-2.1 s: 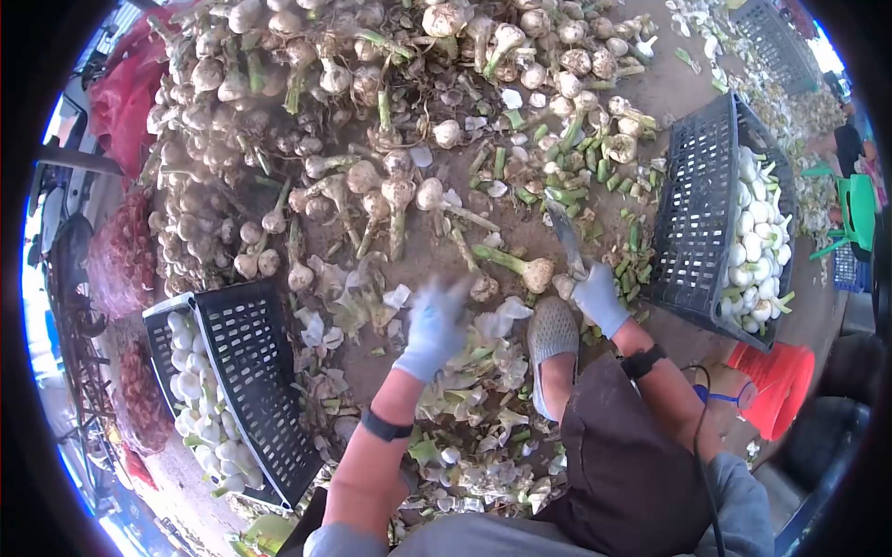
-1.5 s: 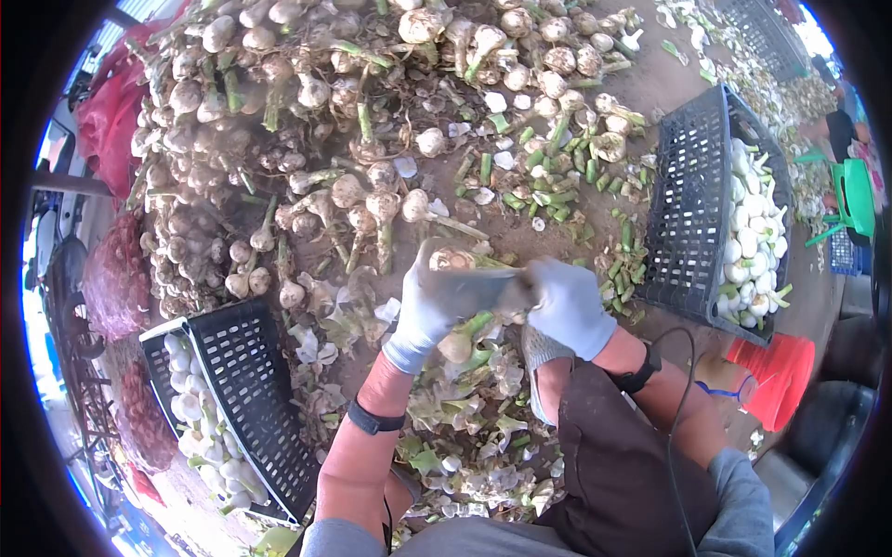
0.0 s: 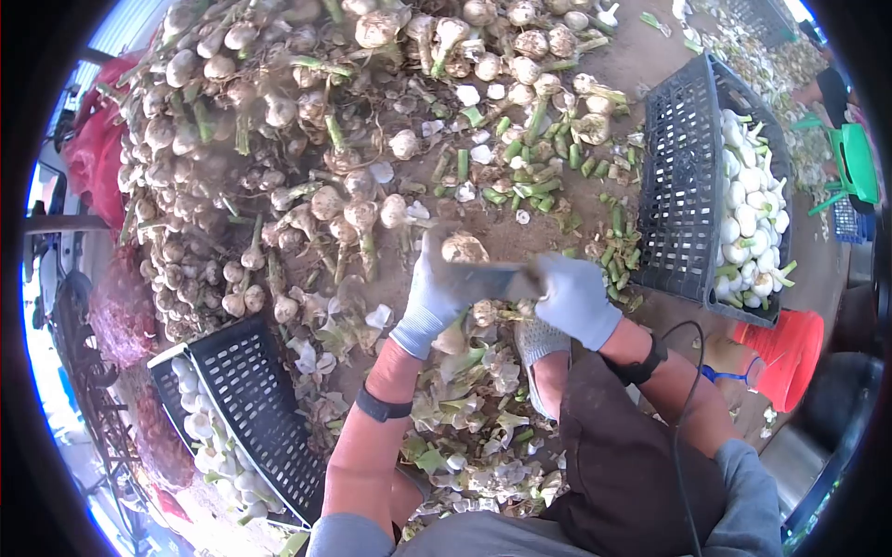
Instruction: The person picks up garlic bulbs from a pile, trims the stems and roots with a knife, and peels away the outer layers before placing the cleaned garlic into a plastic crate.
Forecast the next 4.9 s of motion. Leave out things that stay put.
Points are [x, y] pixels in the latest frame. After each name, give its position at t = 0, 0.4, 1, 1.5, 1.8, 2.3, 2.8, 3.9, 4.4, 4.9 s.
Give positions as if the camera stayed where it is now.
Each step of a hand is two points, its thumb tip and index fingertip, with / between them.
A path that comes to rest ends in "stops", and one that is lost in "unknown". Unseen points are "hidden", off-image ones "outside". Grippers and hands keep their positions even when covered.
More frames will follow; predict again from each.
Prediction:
broad steel knife: [485, 281] [520, 228] [542, 255] [528, 225] [475, 269] [471, 250] [501, 248] [503, 213] [526, 250] [486, 252]
garlic bulb with stem: [464, 252] [522, 334] [489, 336] [502, 365] stops
garlic bulb with pale stem: [393, 212] [393, 212] [393, 212] [403, 207] [425, 252] [443, 296] [446, 313] hidden hidden hidden
garlic bulb with thick stem: [360, 213] [360, 213] [360, 213] [360, 213] [360, 213] [360, 213] [360, 213] [441, 323] [415, 358] hidden
garlic bulb with thin stem: [343, 230] [343, 230] [343, 230] [343, 230] [343, 230] [343, 230] [343, 230] [343, 230] [343, 230] [395, 278]
left hand: [488, 280]/[452, 229] [541, 367]/[525, 296] [487, 340]/[462, 278] [407, 219]/[380, 192] [443, 271]/[423, 227] [468, 317]/[456, 273] [462, 335]/[442, 277] [468, 311]/[447, 269] [460, 373]/[436, 294] [410, 306]/[397, 267]
right hand: [525, 287]/[537, 274] [541, 262]/[556, 245] [541, 299]/[547, 280] [527, 271]/[534, 260] [515, 285]/[516, 270] [505, 286]/[515, 263] [518, 293]/[524, 281] [511, 255]/[520, 236] [525, 292]/[525, 274] [494, 292]/[500, 283]

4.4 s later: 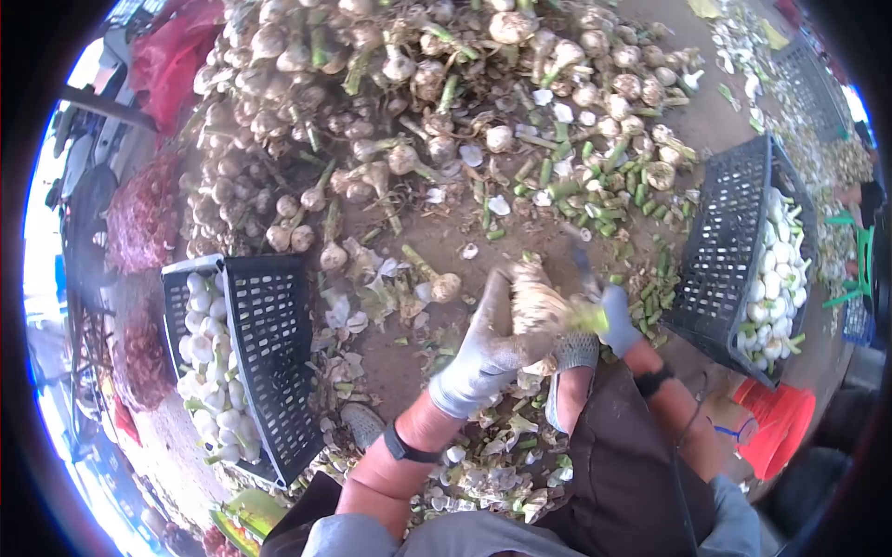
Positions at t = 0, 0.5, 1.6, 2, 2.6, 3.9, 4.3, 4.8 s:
broad steel knife: [583, 265] [560, 251] [567, 261] [585, 235] [527, 261] [599, 237] [586, 227] [488, 291]
garlic bulb with thin stem: [445, 287] [468, 252] [515, 283] [540, 275] hidden hidden hidden hidden
dirty garlic bulb: [375, 174] [375, 174] [375, 174] [357, 165] [494, 235] [513, 285] hidden hidden
dirty garlic bulb: [357, 191] [357, 191] [357, 191] [357, 191] [357, 191] [356, 187] [418, 198] [525, 241]
left hand: [540, 342]/[525, 269] [482, 280]/[477, 241] [549, 308]/[529, 255] [382, 187]/[359, 160] [508, 258]/[506, 213] [385, 218]/[375, 186] [424, 216]/[425, 203] [539, 267]/[530, 245]
right hand: [572, 302]/[575, 287] [557, 289]/[563, 283] [570, 296]/[575, 281] [575, 277]/[582, 271] [557, 288]/[564, 274] [586, 280]/[592, 273] [570, 271]/[582, 267] [545, 290]/[546, 278]

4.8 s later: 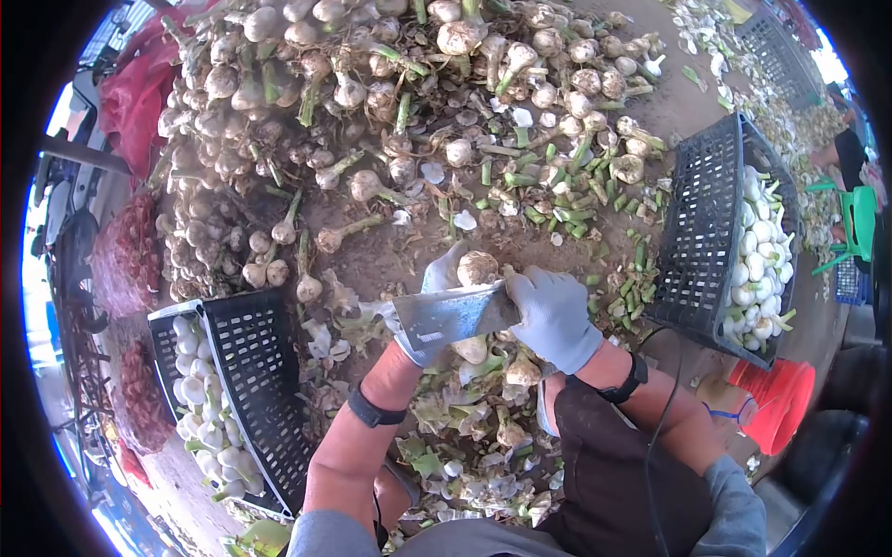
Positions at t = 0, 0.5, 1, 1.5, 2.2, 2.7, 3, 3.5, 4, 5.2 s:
broad steel knife: [457, 313] [494, 262] [545, 249] [541, 244] [512, 250] [563, 264] [558, 232] [479, 279] [500, 242] [473, 271]
dirty garlic bulb: [477, 269] [491, 295] [499, 348] hidden hidden hidden hidden hidden hidden hidden
garlic bulb with stem: [308, 288] [308, 288] [308, 288] [337, 280] [477, 312] [498, 326] [454, 313] hidden hidden hidden
brownish garlic bulb with stem: [329, 240] [329, 240] [329, 240] [329, 240] [329, 240] [329, 240] [328, 237] [448, 255] [489, 308] hidden
round garlic bulb with stem: [364, 185] [364, 185] [364, 185] [364, 185] [364, 185] [364, 185] [364, 185] [364, 185] [364, 185] [470, 236]
left hand: [504, 285]/[494, 262] [507, 312]/[499, 273] [552, 365]/[543, 298] [343, 291]/[326, 265] [507, 342]/[492, 286] [517, 369]/[500, 296] [340, 225]/[312, 243] [465, 278]/[445, 234] [503, 325]/[501, 275] [484, 260]/[474, 217]
right hand: [515, 306]/[514, 294] [531, 294]/[534, 270] [543, 301]/[547, 285] [529, 292]/[535, 281] [525, 281]/[532, 273] [549, 302]/[553, 283] [549, 284]/[551, 268] [519, 294]/[520, 276] [544, 283]/[549, 265] [524, 277]/[528, 255]

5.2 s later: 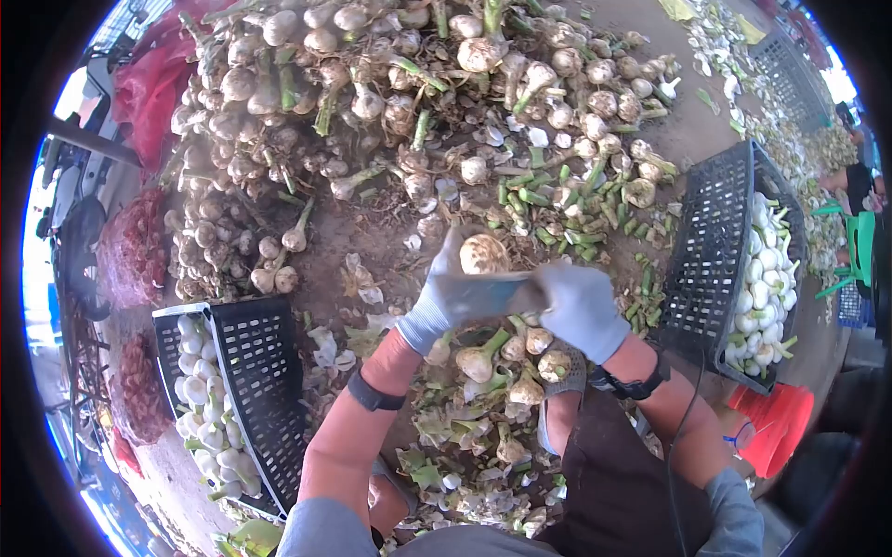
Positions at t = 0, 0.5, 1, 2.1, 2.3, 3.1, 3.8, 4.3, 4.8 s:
broad steel knife: [485, 294] [549, 272] [593, 257] [459, 336] [465, 346] [557, 284] [550, 275] [463, 362] [519, 319]
round garlic bulb with stem: [482, 256] [483, 279] [483, 324] hidden hidden hidden hidden hidden hidden
round garlic bulb: [286, 278] [286, 278] [286, 278] [474, 288] [482, 296] [525, 357] hidden hidden hidden
dirty garlic bulb: hidden hidden hidden [349, 307] [349, 307] [349, 307] [405, 282] [478, 313] [483, 318]
garlic bulb with thin green stem: [294, 240] [294, 240] [289, 240] [378, 239] stops
left hand: [496, 284]/[489, 240] [509, 316]/[489, 248] [358, 257]/[317, 222] [488, 282]/[480, 262] [497, 293]/[497, 281] [533, 389]/[510, 314] [404, 299]/[401, 263] [503, 334]/[483, 295] [497, 347]/[484, 294]
right hand: [535, 301]/[540, 281] [557, 290]/[567, 277] [576, 308]/[587, 302] [517, 325]/[518, 316] [519, 328]/[523, 318] [558, 332]/[559, 307] [540, 326]/[545, 312] [522, 350]/[523, 341] [543, 323]/[552, 307]

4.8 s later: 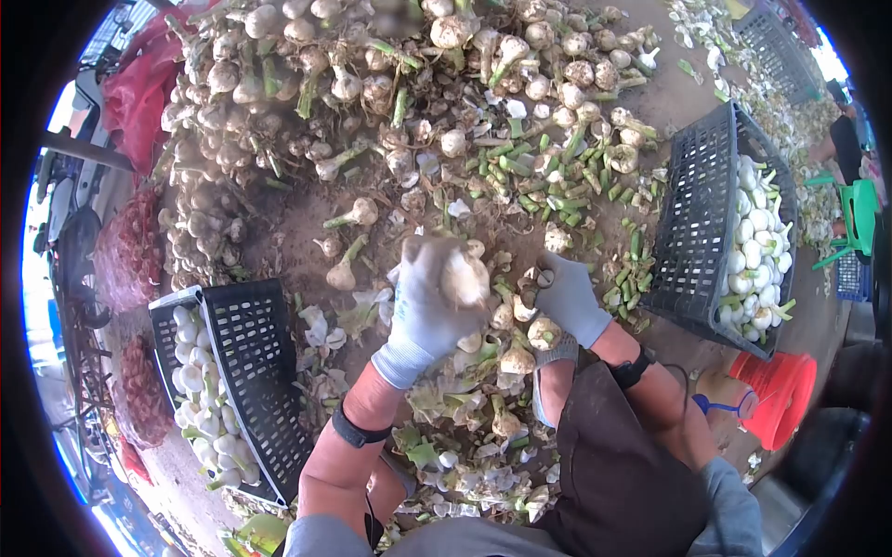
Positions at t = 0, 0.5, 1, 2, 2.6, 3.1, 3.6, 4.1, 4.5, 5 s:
broad steel knife: [501, 280] [542, 248] [533, 243] [449, 310] [546, 255] [560, 221] [461, 286] [521, 257] [556, 239] [551, 214]
dirty garlic bulb: [464, 280] [470, 301] hidden hidden hidden hidden hidden hidden hidden hidden
garlic bulb with green stem: [340, 276] [340, 276] [327, 263] [474, 262] [467, 275] [482, 319] hidden hidden hidden hidden
garlic bulb with thin green stem: [364, 212] [364, 212] [364, 212] [364, 212] [364, 212] [367, 209] [479, 244] [478, 265] [505, 309] [485, 294]
dirty garlic bulb: hidden hidden hidden [412, 198] [412, 198] [412, 198] [412, 198] [412, 198] [412, 198] [401, 164]
left hand: [477, 304]/[458, 248] [365, 280]/[335, 289] [348, 264]/[325, 272] [497, 278]/[486, 249] [491, 294]/[460, 252] [376, 225]/[353, 193] [505, 259]/[486, 226] [497, 285]/[485, 224] [488, 276]/[480, 219] [409, 185]/[404, 153]
right hand: [525, 284]/[534, 267] [535, 293]/[539, 281] [527, 292]/[531, 278] [506, 295]/[511, 285] [533, 290]/[538, 272] [548, 268]/[555, 254] [517, 281]/[515, 267] [552, 256]/[558, 246] [548, 280]/[552, 264] [545, 255]/[549, 236]

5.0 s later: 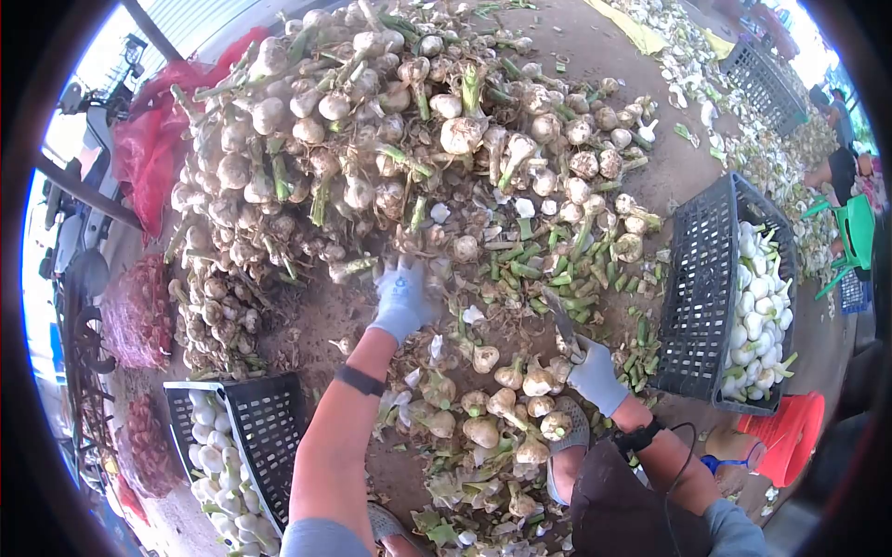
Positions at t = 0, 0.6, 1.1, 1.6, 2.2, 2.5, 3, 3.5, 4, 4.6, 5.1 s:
broad steel knife: [562, 322] [482, 398] [539, 364] [581, 334] [580, 314] [563, 334] [549, 305] [569, 345] [564, 304] [478, 387] [551, 331]
dirty garlic bulb: [415, 273] [493, 352] [509, 390] [516, 373] [516, 373] [516, 373] [516, 373] [516, 373] [516, 373] hidden hidden
round pale garlic bulb: [466, 248] [466, 248] [466, 248] [466, 248] [461, 302] [474, 311] [521, 388] [514, 416] [536, 362] stops
dirty garlic bulb with roots: [413, 263] [413, 263] [413, 263] [413, 263] [413, 263] [413, 263] [413, 263] [413, 263] [420, 270] [496, 352] [494, 349]
left hand: [425, 297]/[418, 263] [513, 386]/[504, 345] [528, 409]/[533, 372] [519, 352]/[516, 308] [476, 317]/[462, 286] [503, 330]/[489, 293] [560, 417]/[555, 371] [538, 437]/[536, 397] [428, 288]/[414, 263] [520, 378]/[509, 340] [513, 372]/[489, 320]
right hand: [557, 362]/[560, 342] [531, 389]/[535, 378] [562, 371]/[566, 354] [574, 377]/[577, 359] [576, 351]/[578, 334] [570, 364]/[576, 357] [578, 335]/[585, 322] [562, 372]/[569, 354] [559, 346]/[567, 333] [525, 380]/[531, 369] [554, 374]/[565, 365]

